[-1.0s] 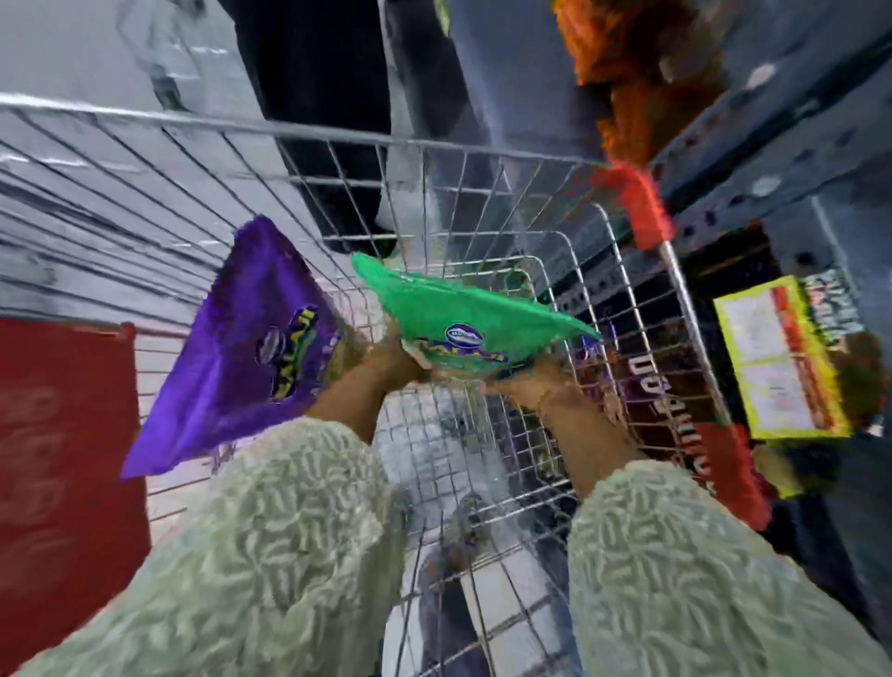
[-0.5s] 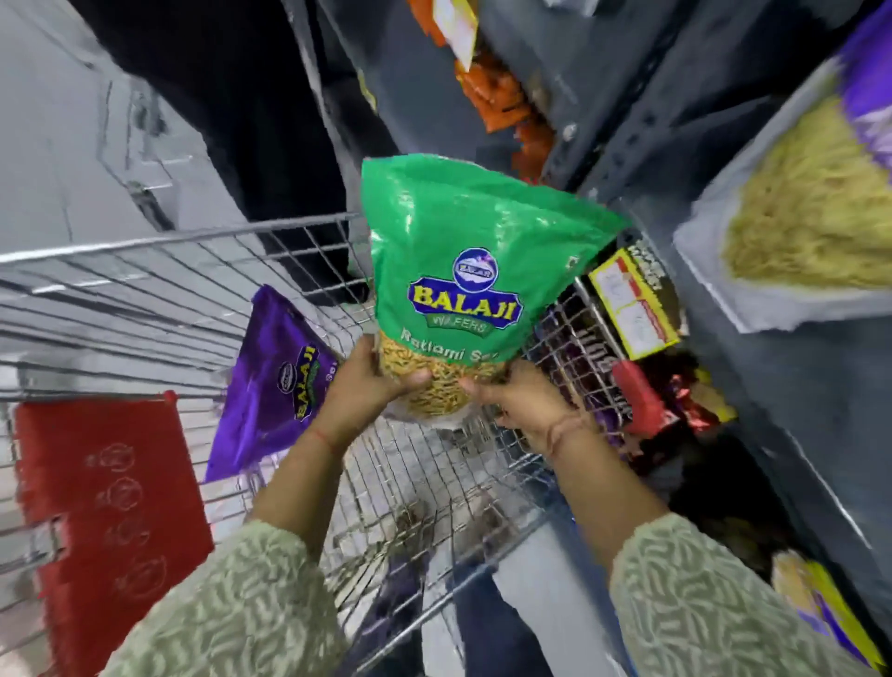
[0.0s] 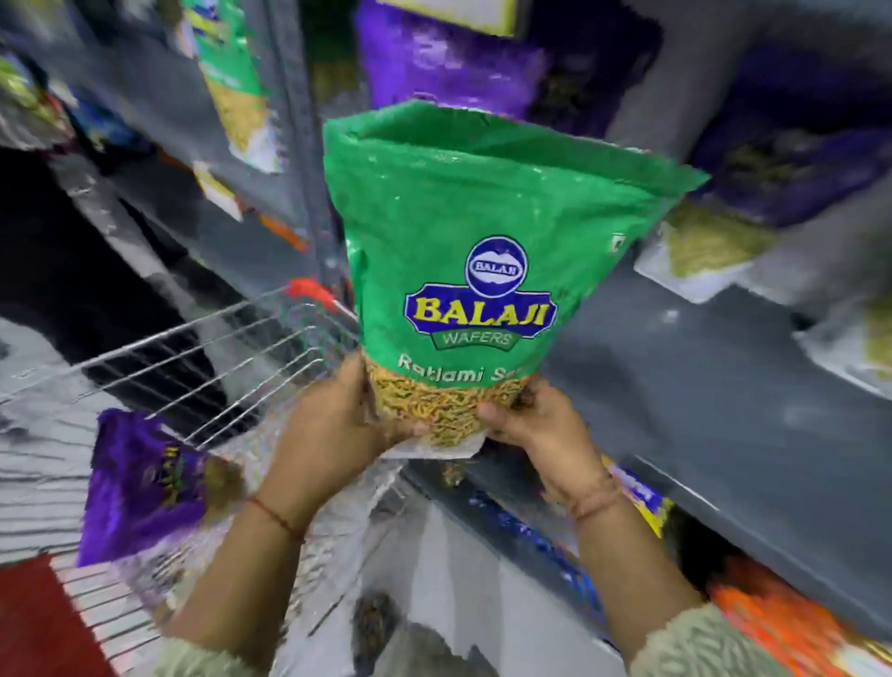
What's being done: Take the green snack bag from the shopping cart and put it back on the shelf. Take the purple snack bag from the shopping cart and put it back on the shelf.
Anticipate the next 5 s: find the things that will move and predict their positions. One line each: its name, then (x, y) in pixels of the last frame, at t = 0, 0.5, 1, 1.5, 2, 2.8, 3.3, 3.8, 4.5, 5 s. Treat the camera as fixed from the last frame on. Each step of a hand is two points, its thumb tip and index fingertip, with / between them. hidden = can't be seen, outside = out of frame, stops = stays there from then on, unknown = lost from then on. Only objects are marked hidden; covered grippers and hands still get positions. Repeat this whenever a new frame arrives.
green Balaji Ratlami Sev bag: (477, 286) outside outside outside stops
purple Balaji Aloo Sev bag: (156, 484) (156, 484) (156, 484) (156, 484) (156, 484) (169, 493) (132, 404) (431, 285) (739, 253) (715, 246)
left hand: (439, 431)/(394, 368) outside/(864, 456) outside/(870, 418) (848, 474)/(802, 409) (340, 413)/(347, 428) (227, 525)/(215, 536) (144, 474)/(161, 476) (392, 427)/(386, 366) (634, 347)/(630, 304) (606, 351)/(606, 300)
right hand: (471, 415)/(480, 390) outside outside outside (470, 441)/(485, 391) (206, 464)/(195, 450) (218, 465)/(222, 418) (435, 426)/(477, 372) (662, 355)/(720, 329) (635, 367)/(691, 340)

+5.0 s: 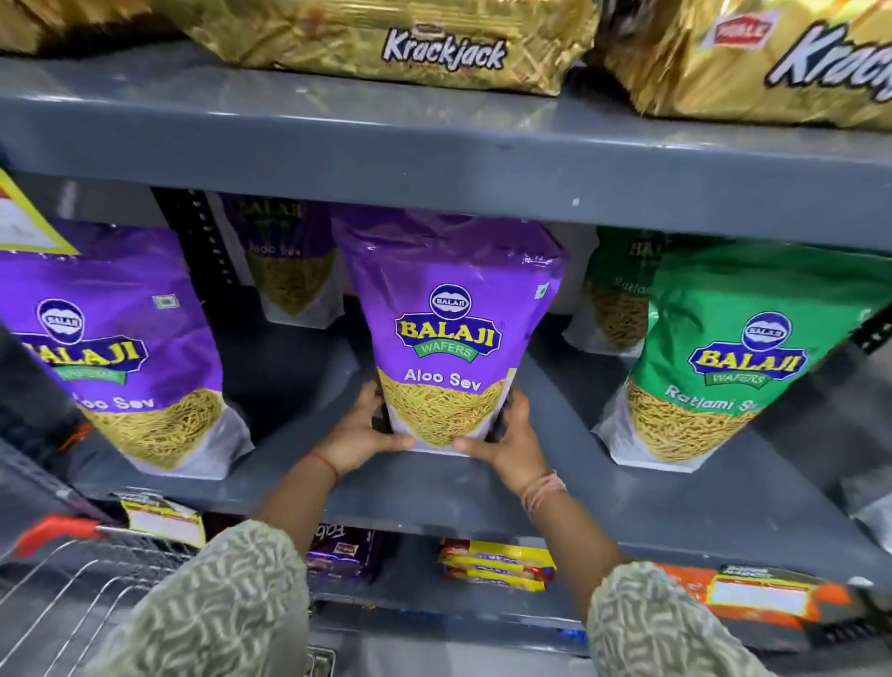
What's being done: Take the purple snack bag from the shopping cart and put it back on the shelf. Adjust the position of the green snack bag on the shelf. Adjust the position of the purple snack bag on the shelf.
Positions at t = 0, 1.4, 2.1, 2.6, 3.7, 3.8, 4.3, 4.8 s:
green Balaji Ratlami Sev bag: (732, 360) (732, 360) (729, 369) (743, 410) (766, 416) stops
purple Balaji Aloo Sev bag: (446, 332) (434, 374) stops
left hand: (418, 446)/(403, 387) (382, 484)/(345, 458) (645, 476)/(613, 421) (630, 508)/(601, 456) outside/(849, 466) outside/(844, 477) outside/(839, 494) (465, 568)/(428, 555)
right hand: (450, 446)/(485, 394) (527, 516)/(570, 472) (684, 474)/(702, 435) (704, 513)/(721, 469) outside outside outside (531, 635)/(517, 563)

